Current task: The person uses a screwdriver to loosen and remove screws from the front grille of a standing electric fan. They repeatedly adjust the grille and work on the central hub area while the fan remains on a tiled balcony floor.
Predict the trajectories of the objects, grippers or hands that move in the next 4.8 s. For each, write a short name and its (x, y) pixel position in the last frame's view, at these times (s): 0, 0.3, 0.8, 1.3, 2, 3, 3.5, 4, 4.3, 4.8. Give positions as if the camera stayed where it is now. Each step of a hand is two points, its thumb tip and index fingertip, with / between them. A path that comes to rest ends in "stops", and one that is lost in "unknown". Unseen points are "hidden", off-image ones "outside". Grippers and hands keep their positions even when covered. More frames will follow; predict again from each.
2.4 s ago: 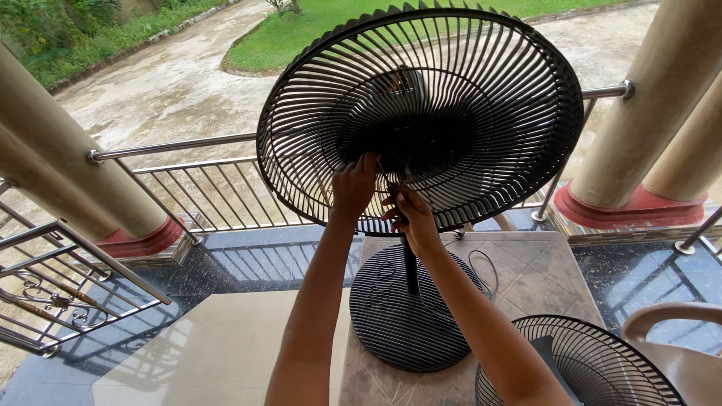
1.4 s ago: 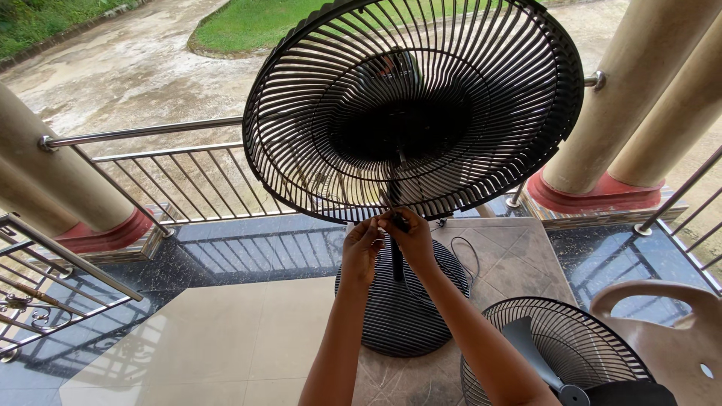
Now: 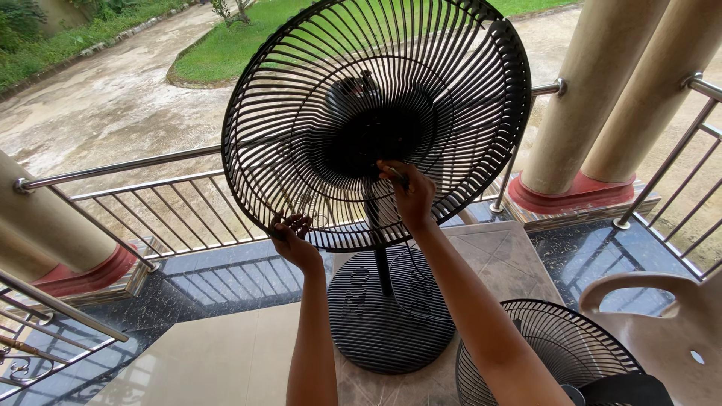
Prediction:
black standing fan head with round grille: (377, 126) (363, 129) (361, 132) (361, 131) (361, 131) (369, 127) stops
black-handled screwdriver: (399, 178) (390, 183) (384, 185) (363, 208) (358, 193) (367, 160) stops
right hand: (387, 168)/(388, 165) (380, 173)/(382, 173) (375, 176)/(375, 171) (346, 205)/(351, 197) (344, 192)/(341, 184) (341, 155)/(344, 150) (346, 148)/(348, 144) stops

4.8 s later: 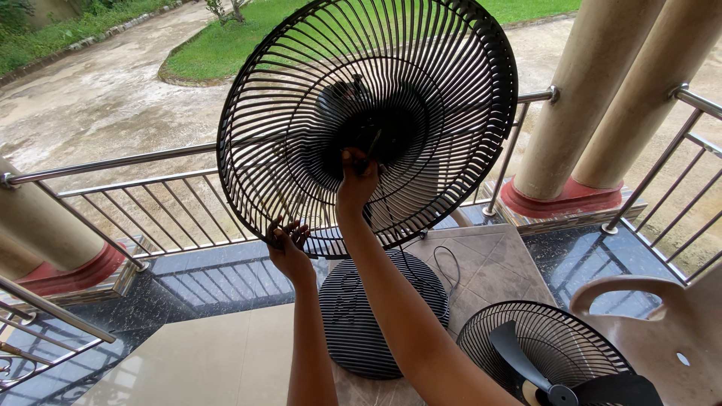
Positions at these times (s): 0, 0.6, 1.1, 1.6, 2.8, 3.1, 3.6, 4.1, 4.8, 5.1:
black-handled screwdriver: (365, 159) (362, 160) (365, 160) (364, 159) (368, 166) (364, 164) (363, 164) (361, 166) (358, 171) (349, 179)
left hand: (275, 230)/(281, 218) (277, 232)/(281, 219) (278, 231)/(282, 219) (277, 226)/(281, 214) (273, 226)/(276, 214) (275, 226)/(279, 213) (276, 225)/(279, 212) (278, 225)/(282, 212) (282, 218)/(276, 213) (261, 218)/(248, 215)
right hand: (344, 146)/(346, 148) (341, 148)/(348, 146) (340, 149)/(341, 153) (342, 146)/(346, 152) (375, 181)/(375, 170) (370, 177)/(369, 166) (367, 176)/(367, 166) (355, 177)/(373, 166) (350, 176)/(369, 165) (338, 186)/(359, 174)

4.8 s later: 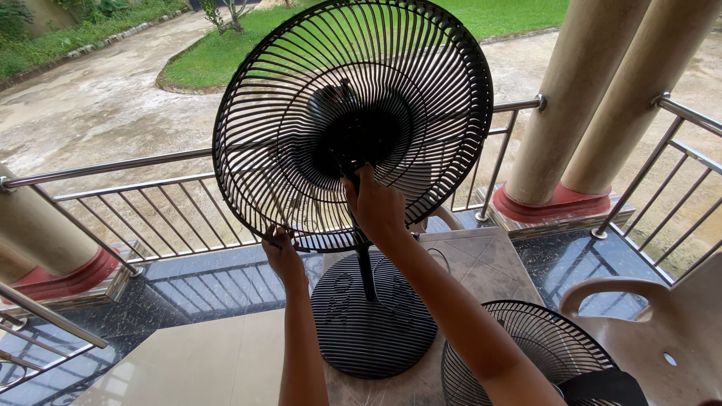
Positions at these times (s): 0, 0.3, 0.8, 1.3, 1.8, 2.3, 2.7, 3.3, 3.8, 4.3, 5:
black standing fan head with round grille: (353, 129) (350, 132) (342, 140) (342, 140) (355, 142) (359, 142) (361, 143) (359, 144) (356, 144) stops
black-handled screwdriver: (351, 176) (342, 183) (328, 199) (319, 200) (320, 204) (344, 197) (346, 204) (348, 201) (341, 200) (336, 197) (334, 194)
left hand: (277, 222)/(270, 217) (255, 222)/(242, 219) (317, 175)/(332, 177) (298, 165)/(287, 163) (241, 81)/(237, 67) (263, 88)/(253, 70) (277, 92)/(262, 73) (282, 99)/(264, 76) (276, 100)/(258, 76) (275, 103)/(257, 80) (269, 98)/(253, 80)
right hand: (343, 181)/(362, 170) (331, 190)/(352, 178) (318, 221)/(341, 195) (319, 220)/(314, 222) (317, 219)/(308, 222) (347, 211)/(357, 201) (357, 203)/(344, 216) (351, 195)/(343, 200) (344, 189)/(332, 211) (332, 200)/(338, 204) (328, 195)/(338, 189)

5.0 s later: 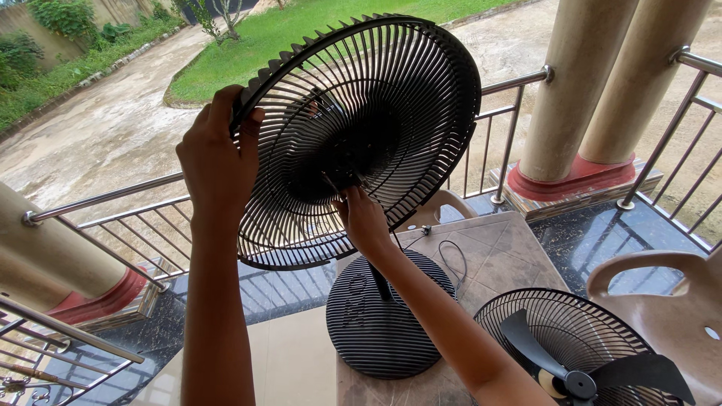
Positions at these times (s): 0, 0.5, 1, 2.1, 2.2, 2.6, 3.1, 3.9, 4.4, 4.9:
black standing fan head with round grille: (350, 144) (350, 144) (346, 144) (328, 147) (327, 148) (328, 171) (330, 152) stops
black-handled screwdriver: (340, 195) (343, 200) (338, 211) (411, 291) (416, 299) (436, 324) (404, 345) (371, 308) (339, 242) (326, 219)
left hand: (258, 109)/(240, 92) (266, 111)/(248, 91) (252, 137)/(205, 90) (261, 225)/(274, 216) (260, 228)/(276, 217) (278, 265)/(285, 253) (275, 337)/(278, 324) (281, 299)/(278, 279) (256, 78)/(207, 13) (228, 40)/(234, 31)
right hand: (333, 197)/(343, 189) (338, 183)/(327, 197) (345, 190)/(321, 192) (409, 301)/(408, 280) (411, 306)/(411, 291) (435, 337)/(433, 316) (405, 355)/(398, 336) (361, 319)/(367, 294) (334, 251)/(338, 223) (330, 238)/(332, 211)

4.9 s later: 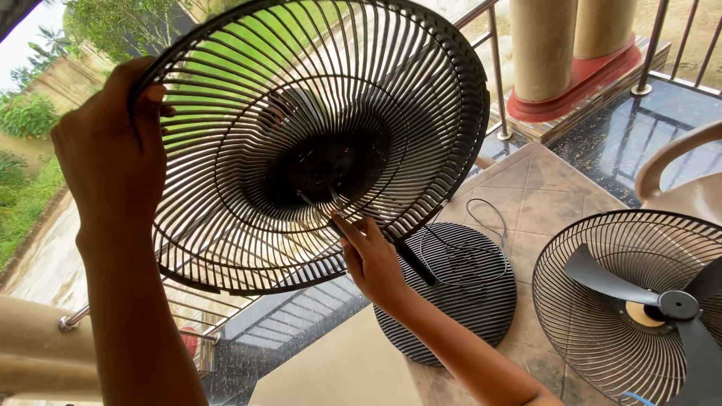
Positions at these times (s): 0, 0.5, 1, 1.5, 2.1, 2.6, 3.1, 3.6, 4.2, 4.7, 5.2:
black standing fan head with round grille: (316, 153) (312, 141) (318, 136) (322, 133) (329, 130) (334, 128) (332, 128) (334, 129) (323, 136) (335, 129) (332, 131)
black-handled screwdriver: (333, 223) (327, 207) (329, 202) (331, 201) (329, 196) (341, 198) (343, 188) (337, 197) (336, 201) (341, 194) (336, 192)
left hand: (153, 81)/(156, 70) (139, 44)/(149, 41) (158, 31)/(162, 34) (171, 21)/(168, 35) (188, 14)/(179, 21) (193, 14)/(184, 31) (199, 8)/(182, 22) (202, 8)/(186, 25) (193, 220)/(99, 194) (197, 227)/(194, 212) (188, 226)/(173, 205)
right hand: (344, 241)/(336, 214) (339, 226)/(335, 205) (342, 222)/(336, 202) (343, 215)/(342, 198) (357, 230)/(335, 192) (346, 218)/(345, 187) (365, 195)/(340, 180) (353, 210)/(329, 189) (362, 220)/(332, 192) (362, 211)/(339, 186) (355, 216)/(340, 186)

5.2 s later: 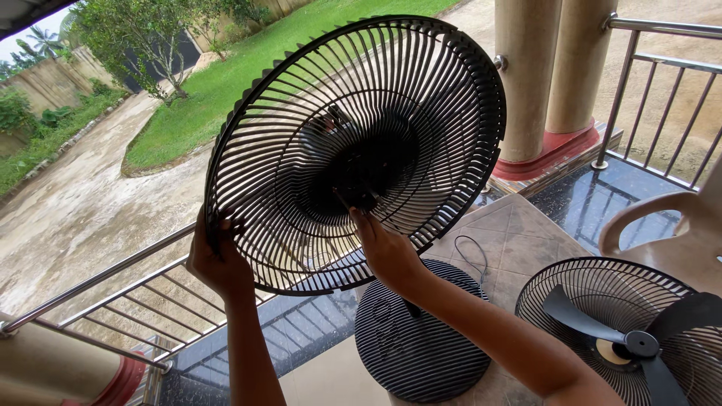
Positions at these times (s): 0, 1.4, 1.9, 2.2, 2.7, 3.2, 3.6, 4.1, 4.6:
left hand: (217, 223)/(208, 202) (224, 235)/(210, 213) (243, 238)/(209, 219) (242, 259)/(227, 249) (236, 262)/(236, 250) (244, 261)/(242, 247) (245, 260)/(235, 245) (246, 260)/(241, 247) (244, 263)/(228, 255)
right hand: (366, 235)/(359, 206) (356, 216)/(353, 229) (346, 221)/(358, 216) (353, 219)/(360, 208) (346, 214)/(358, 203) (353, 200)/(363, 196) (363, 206)/(342, 215) (356, 218)/(356, 201) (358, 210)/(359, 189)

